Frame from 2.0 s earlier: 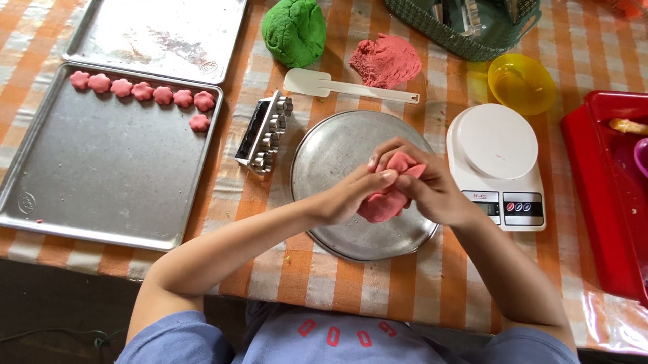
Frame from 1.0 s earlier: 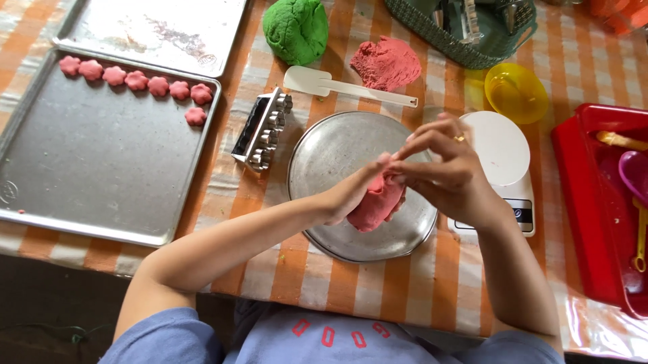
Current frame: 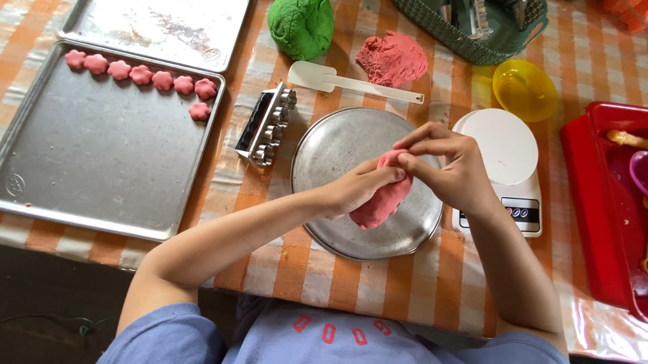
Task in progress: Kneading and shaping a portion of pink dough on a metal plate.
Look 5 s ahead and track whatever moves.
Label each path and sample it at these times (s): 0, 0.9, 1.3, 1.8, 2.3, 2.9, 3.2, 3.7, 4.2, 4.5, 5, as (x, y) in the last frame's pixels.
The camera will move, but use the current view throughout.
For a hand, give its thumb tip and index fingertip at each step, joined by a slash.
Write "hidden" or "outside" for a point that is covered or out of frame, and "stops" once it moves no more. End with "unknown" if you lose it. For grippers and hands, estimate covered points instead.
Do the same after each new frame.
smooth portion of pink dough: (383, 190) (370, 165) (371, 164) (366, 175) (364, 166) (364, 154) stops
left hand: (402, 172)/(407, 183) (370, 127)/(385, 146) (371, 119)/(386, 147) (385, 140)/(393, 113) (360, 210)/(363, 204) (361, 187)/(363, 174) (359, 178)/(354, 165) (361, 190)/(362, 169) (360, 180)/(364, 167) (358, 180)/(358, 163) (359, 189)/(363, 174)
right hand: (399, 159)/(398, 161) (368, 210)/(364, 165) (364, 191)/(361, 176) (362, 198)/(365, 199) (372, 206)/(376, 179) (370, 195)/(372, 172) (358, 188)/(361, 168) (364, 185)/(371, 171) (367, 187)/(372, 166) (363, 183)/(367, 170) (370, 178)/(373, 162)

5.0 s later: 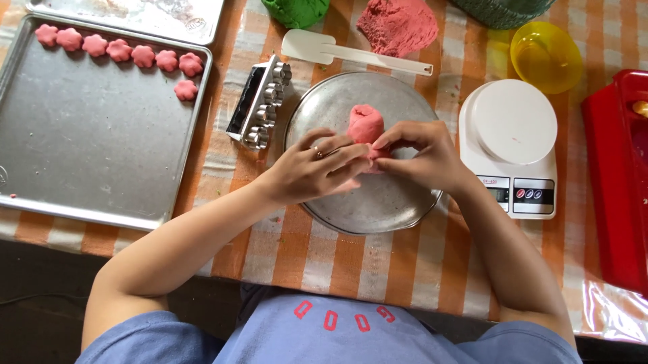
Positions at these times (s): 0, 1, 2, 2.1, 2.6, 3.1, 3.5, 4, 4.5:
smooth portion of pink dough: (368, 139) (368, 140) (362, 141) (367, 138) (361, 139) (358, 135) (366, 129) (363, 138) (365, 117)
left hand: (361, 178)/(365, 163) (360, 165)/(366, 149) (361, 171)/(360, 133) (358, 175)/(368, 141) (359, 158)/(362, 135) (354, 151)/(356, 121) (353, 152)/(370, 125) (356, 157)/(360, 119) (345, 130)/(347, 97)
right hand: (373, 166)/(376, 150) (371, 167)/(372, 148) (364, 162)/(368, 137) (365, 160)/(369, 135) (358, 170)/(363, 125) (353, 155)/(362, 123) (362, 143)/(366, 116) (359, 172)/(366, 132) (359, 142)/(375, 99)

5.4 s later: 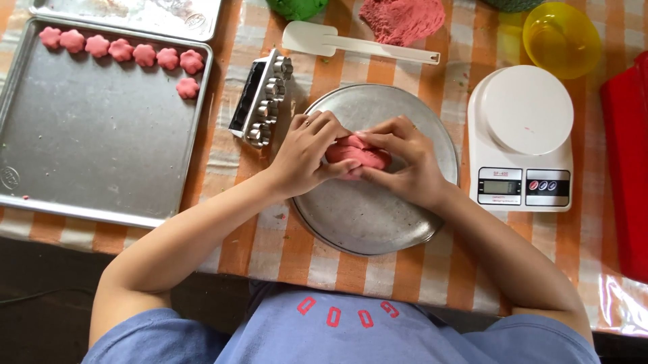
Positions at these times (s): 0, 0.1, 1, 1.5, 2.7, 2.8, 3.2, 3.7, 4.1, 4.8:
left hand: (358, 164)/(347, 139) (357, 160)/(347, 143) (359, 179)/(362, 139) (363, 201)/(362, 132) (369, 184)/(375, 149) (370, 182)/(374, 144) (364, 181)/(367, 137) (372, 188)/(373, 146) (369, 181)/(370, 143) (368, 183)/(357, 111)
right hand: (353, 171)/(356, 135) (353, 168)/(357, 143) (367, 176)/(368, 151) (359, 191)/(362, 141) (371, 162)/(357, 121) (376, 160)/(358, 121) (366, 167)/(355, 128) (357, 169)/(350, 130) (362, 166)/(355, 121) (358, 153)/(361, 132)

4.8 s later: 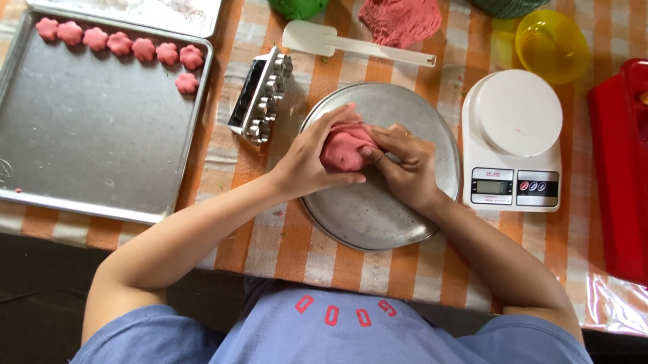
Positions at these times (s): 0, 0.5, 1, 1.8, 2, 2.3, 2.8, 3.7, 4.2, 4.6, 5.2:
smooth portion of pink dough: (349, 147) (352, 151) (352, 165) (347, 149) (349, 155) (351, 153) (359, 144) (360, 149) (362, 152) (364, 157) (366, 158)
left hand: (367, 180)/(357, 109) (358, 178)/(352, 132) (363, 181)/(351, 149) (361, 167)/(353, 132) (360, 169)/(355, 140) (361, 168)/(353, 147) (363, 174)/(355, 120) (361, 169)/(358, 125) (362, 174)/(359, 130) (360, 175)/(362, 139) (368, 178)/(366, 144)
right hand: (357, 150)/(360, 130) (367, 158)/(367, 132) (360, 171)/(354, 149) (380, 159)/(369, 132) (358, 170)/(360, 145) (362, 162)/(364, 149) (369, 147)/(369, 131) (369, 155)/(367, 130) (367, 155)/(357, 118) (363, 166)/(356, 129) (364, 162)/(357, 137)

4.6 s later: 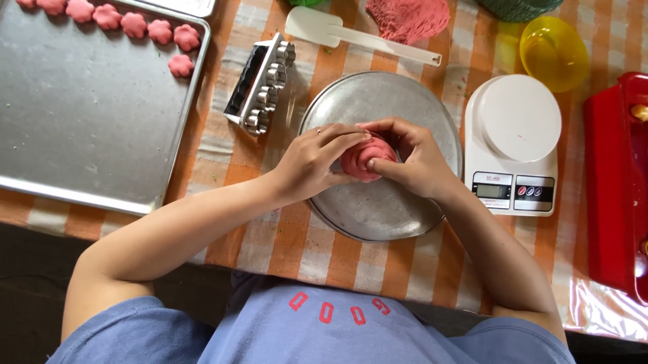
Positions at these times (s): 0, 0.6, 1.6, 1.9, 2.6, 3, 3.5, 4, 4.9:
left hand: (362, 175)/(368, 138) (371, 179)/(372, 143) (365, 167)/(361, 145) (361, 158)/(359, 150) (354, 155)/(357, 148) (355, 152)/(356, 143) (356, 152)/(356, 144) (364, 183)/(365, 116) (362, 174)/(359, 117)
right hand: (367, 166)/(361, 128) (368, 162)/(362, 136) (363, 158)/(365, 146) (366, 155)/(367, 144) (376, 160)/(379, 125) (378, 155)/(380, 141) (374, 156)/(377, 143) (359, 178)/(360, 130) (406, 124)/(388, 115)

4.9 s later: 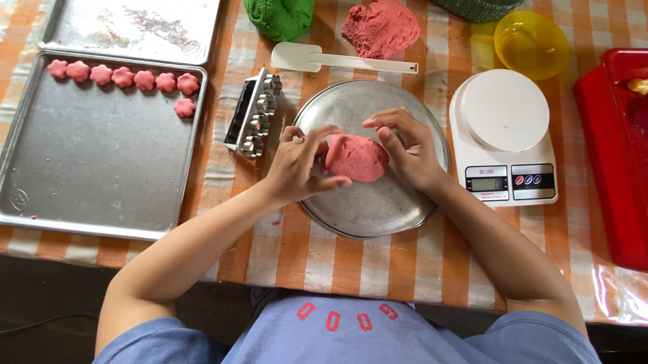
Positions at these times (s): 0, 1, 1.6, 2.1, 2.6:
smooth portion of pink dough: (356, 158) (363, 166) (344, 163) (347, 151) (349, 144)
left hand: (350, 182)/(339, 130) (345, 178)/(346, 128) (344, 167)/(335, 147) (343, 158)/(350, 148) (349, 175)/(349, 144)
right hand: (380, 131)/(365, 125) (340, 193)/(361, 136) (339, 186)/(345, 153) (351, 164)/(349, 145) (343, 174)/(354, 144)

